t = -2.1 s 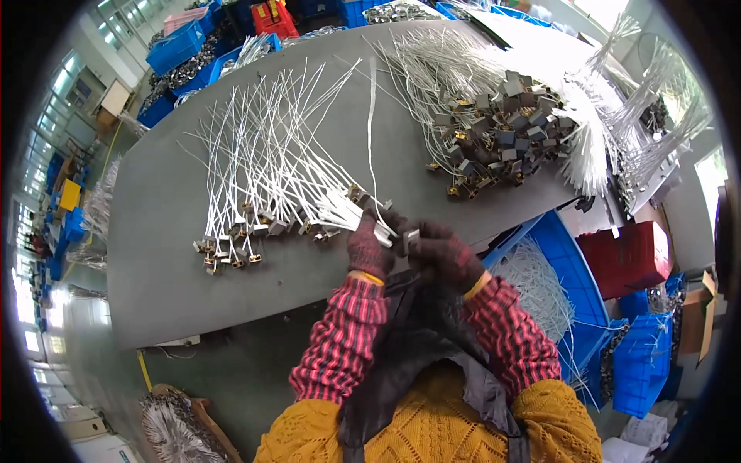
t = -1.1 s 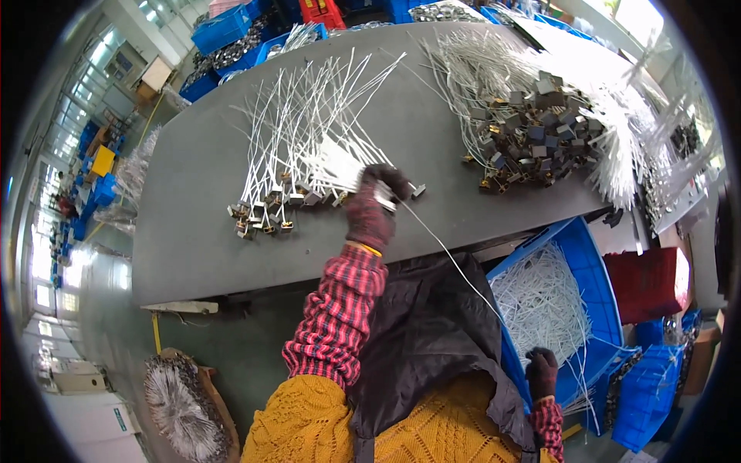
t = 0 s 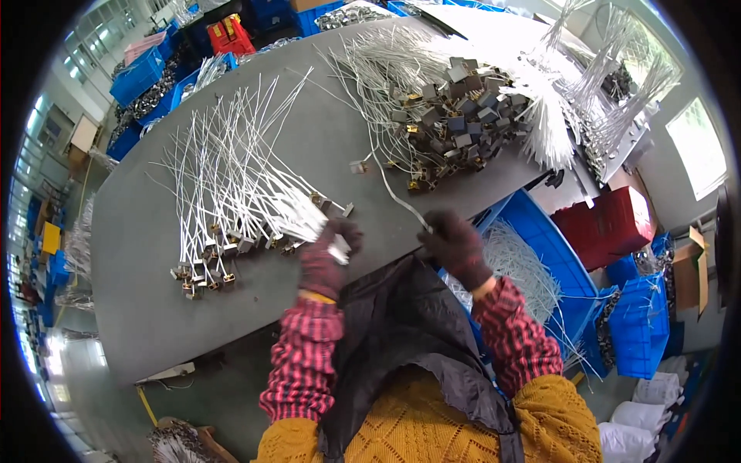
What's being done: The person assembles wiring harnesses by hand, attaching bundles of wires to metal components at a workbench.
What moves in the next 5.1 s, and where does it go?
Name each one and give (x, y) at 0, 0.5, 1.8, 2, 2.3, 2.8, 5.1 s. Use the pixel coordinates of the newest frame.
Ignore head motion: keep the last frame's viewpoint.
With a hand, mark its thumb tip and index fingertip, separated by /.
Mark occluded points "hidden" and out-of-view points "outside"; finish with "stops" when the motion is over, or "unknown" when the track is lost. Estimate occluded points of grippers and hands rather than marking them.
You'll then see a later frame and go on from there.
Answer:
bundle of white sleeves: (308, 222) (356, 211) (246, 184) (205, 205) (284, 220) (373, 214) (358, 221)
white wire with metal block: (390, 191) (430, 280) hidden hidden hidden hidden hidden
white wire with metal block: hidden hidden hidden (373, 162) (369, 157) (395, 201) hidden
left hand: (328, 222)/(345, 223) (395, 210)/(401, 213) (259, 200)/(258, 208) (237, 200)/(246, 206) (303, 216)/(324, 217) (391, 230)/(393, 232) (384, 225)/(391, 228)
right hand: (421, 236)/(427, 218) (519, 352)/(518, 350) (339, 195)/(344, 169) (377, 190)/(380, 168) (360, 193)/(361, 178) (398, 293)/(394, 281) (405, 290)/(406, 275)

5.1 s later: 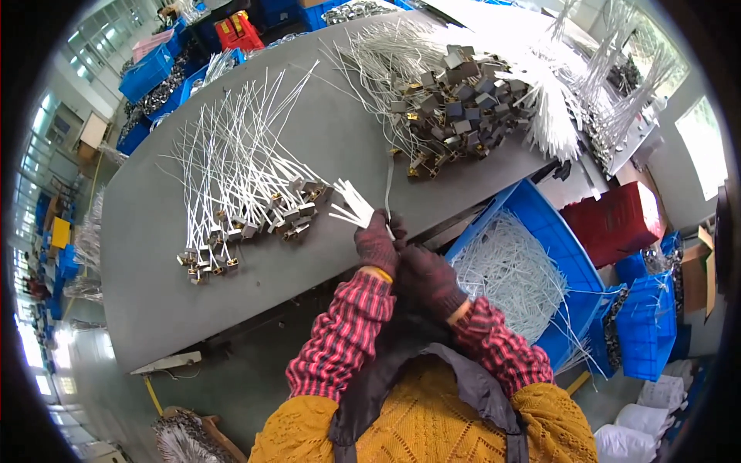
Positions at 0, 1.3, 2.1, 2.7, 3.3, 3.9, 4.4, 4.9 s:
bundle of white sleeves: (358, 208) (319, 209) (253, 194) (376, 190) (322, 186) (336, 211) (226, 194) (335, 201)
white wire with metal block: (389, 185) (397, 254) hidden hidden hidden hidden hidden hidden
white wire with metal block: hidden hidden (421, 141) (396, 188) (420, 253) (375, 226) hidden hidden
white wire with metal block: hidden hidden hidden hidden hidden hidden (356, 117) (348, 153)
left hand: (383, 212)/(390, 216) (339, 194)/(351, 198) (269, 185)/(285, 181) (397, 196)/(405, 201) (342, 177)/(356, 178) (358, 204)/(373, 207) (248, 195)/(252, 203) (360, 206)/(366, 204)
right hand: (404, 278)/(405, 263) (491, 317)/(493, 302) (444, 171)/(437, 155) (422, 296)/(425, 286) (534, 359)/(534, 352) (443, 271)/(445, 244) (401, 149)/(393, 140) (388, 264)/(384, 254)

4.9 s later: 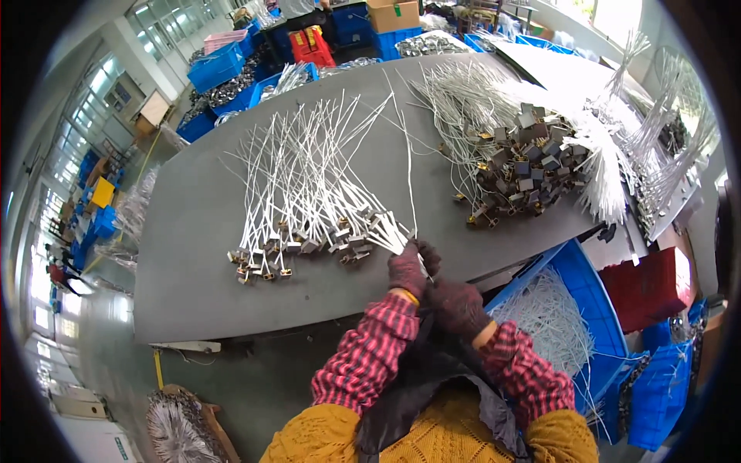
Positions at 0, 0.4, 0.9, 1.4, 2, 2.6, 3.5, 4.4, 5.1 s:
bundle of white sleeves: (391, 235) (377, 232) (341, 217) (380, 243) (316, 219) (421, 236) (390, 239) (369, 234) (404, 232)
white wire with metal block: (411, 191) (454, 291) (440, 287) (404, 262) hidden hidden hidden hidden hidden
white wire with metal block: hidden hidden hidden hidden (444, 175) (470, 301) (438, 271) hidden hidden
white wire with metal block: hidden hidden hidden hidden hidden hidden hidden (451, 213) (468, 291)
left hand: (415, 243)/(420, 242) (403, 228)/(413, 232) (360, 208)/(374, 209) (396, 244)/(406, 250) (338, 219)/(354, 219) (446, 243)/(452, 248) (417, 234)/(429, 240) (394, 237)/(400, 240) (422, 224)/(433, 227)
right hand: (432, 302)/(430, 293) (517, 374)/(520, 367) (539, 399)/(541, 394) (423, 277)/(428, 251) (468, 224)/(466, 219) (512, 387)/(516, 378) (502, 335)/(509, 313) (466, 264)/(473, 252) (542, 409)/(546, 404)

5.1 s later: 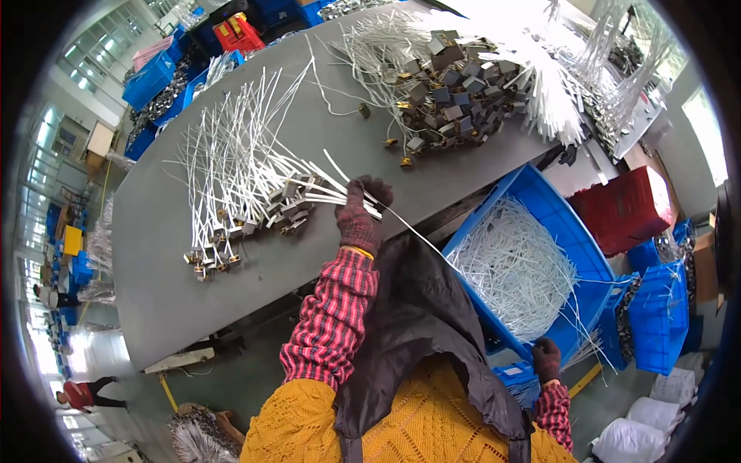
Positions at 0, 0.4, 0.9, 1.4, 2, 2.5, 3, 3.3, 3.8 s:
bundle of white sleeves: (338, 192) (292, 192) (312, 204) (231, 201) (338, 201) (374, 177) (343, 179) (330, 182) (326, 179)
white wire with metal block: (423, 238) (401, 235) (334, 202) hidden hidden hidden hidden hidden hidden
white wire with metal block: hidden hidden hidden (407, 138) (404, 171) (415, 237) (432, 257) (426, 262) (426, 258)
left hand: (355, 180)/(368, 180) (312, 174)/(327, 173) (330, 196)/(342, 198) (239, 186)/(255, 183) (366, 202)/(377, 205) (396, 181)/(403, 185) (363, 176)/(372, 176) (338, 178)/(348, 182) (340, 170)/(356, 174)
right hand: (533, 349)/(536, 343) (537, 349)/(540, 344) (359, 217)/(363, 193) (409, 177)/(408, 161) (407, 234)/(405, 218) (437, 288)/(432, 276) (536, 362)/(539, 353) (542, 360)/(545, 350) (549, 360)/(552, 350)

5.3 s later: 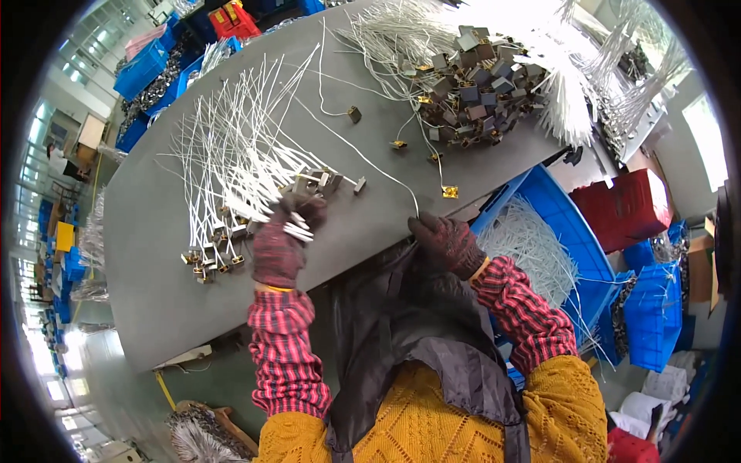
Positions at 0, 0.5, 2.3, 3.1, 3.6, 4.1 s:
bundle of white sleeves: (264, 208) (343, 191) (235, 189) (420, 180) (402, 179) (413, 184)
white wire with metal block: (370, 164) (388, 169) hidden hidden hidden hidden
white wire with metal block: (447, 190) (447, 190) hidden (443, 183) (433, 186) (457, 225)
left hand: (281, 197)/(303, 199) (370, 192)/(375, 197) (227, 192)/(229, 196) (445, 194)/(455, 197) (434, 188)/(437, 190) (440, 179)/(445, 180)
right hand: (425, 242)/(414, 219) (415, 296)/(409, 276) (378, 202)/(391, 158) (454, 238)/(457, 220) (453, 236)/(459, 223) (530, 354)/(529, 351)

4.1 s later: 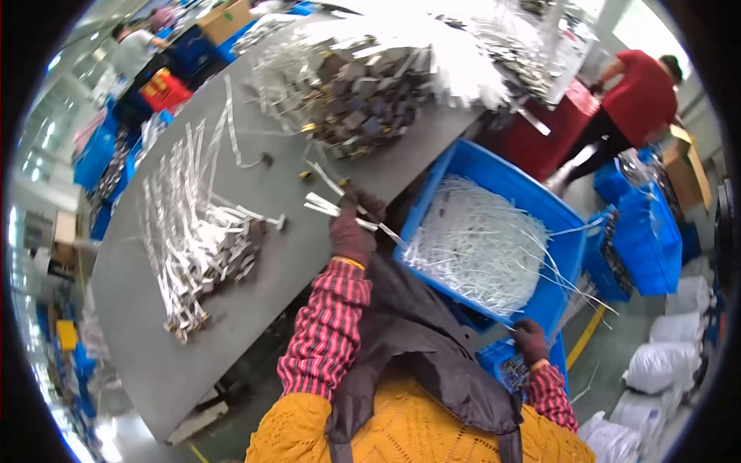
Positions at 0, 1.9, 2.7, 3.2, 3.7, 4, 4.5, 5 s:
bundle of white sleeves: (328, 208) (231, 268) (268, 278) (259, 292) (234, 281) (238, 282) (230, 277) (201, 309)
white wire with metal block: (388, 231) (264, 252) (254, 274) (241, 290) (260, 266) (258, 274) (270, 273) hidden
left hand: (350, 195)/(358, 194) (243, 248)/(256, 242) (301, 271)/(298, 258) (298, 283)/(298, 270) (258, 271)/(275, 267) (271, 273)/(280, 273) (242, 266)/(265, 262) (196, 305)/(202, 291)
right hand: (515, 330)/(514, 327) (308, 264)/(297, 233) (311, 276)/(299, 238) (312, 290)/(293, 251) (328, 288)/(307, 248) (325, 290)/(304, 253) (323, 296)/(308, 269) (248, 249)/(239, 227)

